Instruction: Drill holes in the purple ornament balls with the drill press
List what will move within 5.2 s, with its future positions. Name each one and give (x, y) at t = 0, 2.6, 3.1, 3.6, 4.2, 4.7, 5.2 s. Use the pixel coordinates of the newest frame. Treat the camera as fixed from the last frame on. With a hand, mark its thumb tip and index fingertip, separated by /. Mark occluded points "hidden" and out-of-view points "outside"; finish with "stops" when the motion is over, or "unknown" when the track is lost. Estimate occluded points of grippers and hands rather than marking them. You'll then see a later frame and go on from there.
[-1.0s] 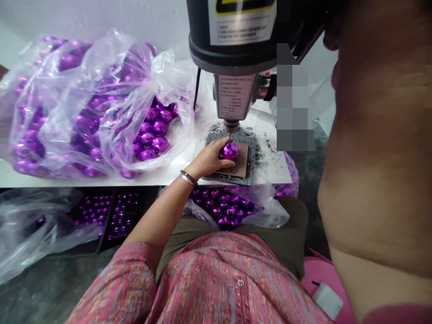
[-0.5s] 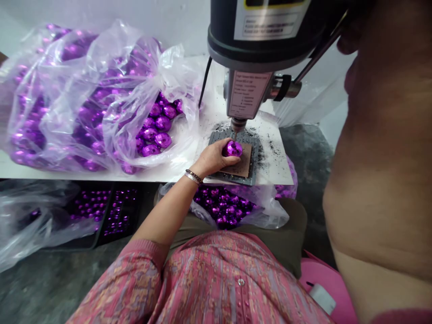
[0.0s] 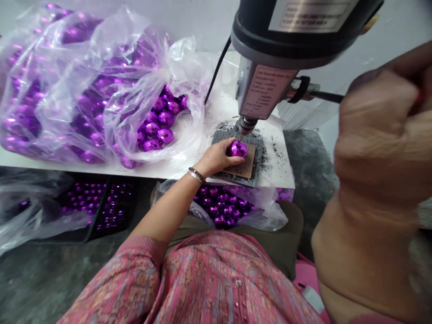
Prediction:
purple ornament ball: (165, 136) (165, 135) (203, 139) (229, 148) (239, 150) stops
drill press lever with red knob: (334, 97) hidden hidden (353, 70) (353, 71) (353, 74) (333, 93)
left hand: (240, 160)/(239, 145) (174, 137)/(168, 133) (207, 142)/(207, 132) (234, 155)/(231, 143) (236, 161)/(239, 141) (243, 158)/(237, 138) (241, 156)/(236, 147)

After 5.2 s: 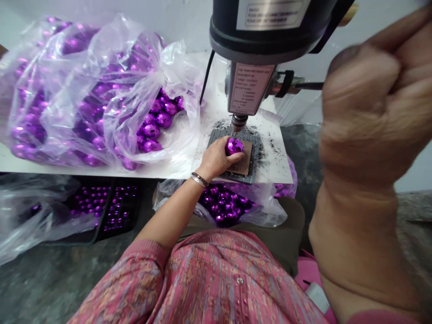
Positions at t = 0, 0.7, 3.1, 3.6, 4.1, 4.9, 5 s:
purple ornament ball: (153, 146) (153, 146) (210, 147) (225, 145) (234, 147) stops
drill press lever with red knob: (315, 86) (301, 109) hidden (336, 58) (333, 58) (308, 92) (301, 94)
left hand: (238, 154)/(233, 144) (237, 154)/(233, 143) (213, 147)/(213, 134) (229, 152)/(226, 139) (234, 157)/(233, 138) (237, 158)/(235, 148) (237, 158)/(235, 148)
right hand: (357, 48)/(338, 80) (308, 127)/(299, 124) unknown

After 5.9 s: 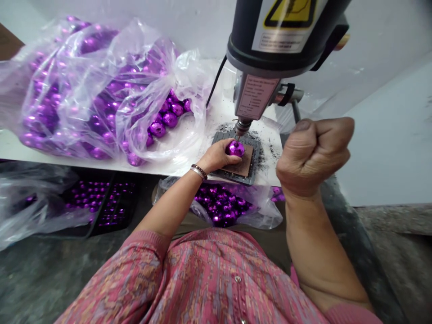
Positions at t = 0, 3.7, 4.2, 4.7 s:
purple ornament ball: (157, 130) (234, 147) stops

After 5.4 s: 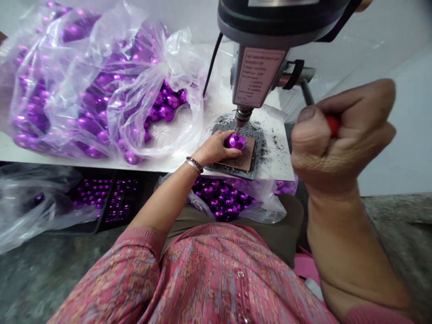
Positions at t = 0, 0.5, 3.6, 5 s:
purple ornament ball: hidden hidden (189, 125) (226, 139)
drill press lever with red knob: (308, 96) (304, 99) (329, 73) (342, 61)
left hand: (237, 153)/(236, 140) (237, 153)/(236, 137) (191, 129)/(189, 115) (233, 147)/(228, 132)
right hand: (311, 115)/(302, 114) (301, 127)/(299, 126) outside/(342, 76) unknown

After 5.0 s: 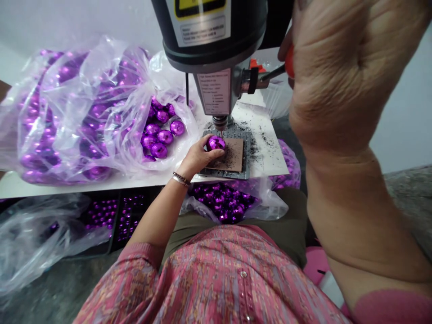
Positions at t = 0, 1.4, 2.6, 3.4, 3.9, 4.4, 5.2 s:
purple ornament ball: (216, 145) (225, 146) (226, 147) (225, 153) (222, 184) hidden hidden
purple ornament ball: (159, 150) (159, 150) (159, 150) (159, 150) (159, 150) (159, 149) (211, 146)
drill press lever with red knob: (277, 72) (265, 87) (264, 102) (274, 73) (281, 73) (283, 74) (272, 78)
left hand: (223, 151)/(217, 137) (232, 154)/(226, 146) (234, 153)/(226, 141) (228, 164)/(224, 143) (221, 186)/(220, 160) (165, 153)/(160, 147) (217, 151)/(213, 138)
right hand: outside/(313, 54) (276, 74)/(279, 97) (271, 121)/(269, 124) outside/(314, 50) outside/(310, 69) outside/(304, 75) outside/(309, 59)

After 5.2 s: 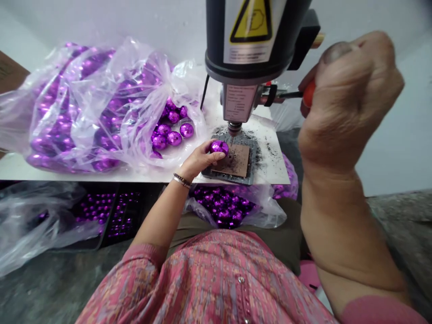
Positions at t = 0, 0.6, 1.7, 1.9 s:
purple ornament ball: (219, 149) (231, 151) stops
drill press lever with red knob: (292, 95) (301, 86) (290, 98) (285, 103)
left hand: (225, 154)/(221, 142) (232, 162)/(231, 141) stops
right hand: (342, 35)/(326, 84) outside/(330, 65) (315, 73)/(317, 94) (305, 99)/(304, 112)

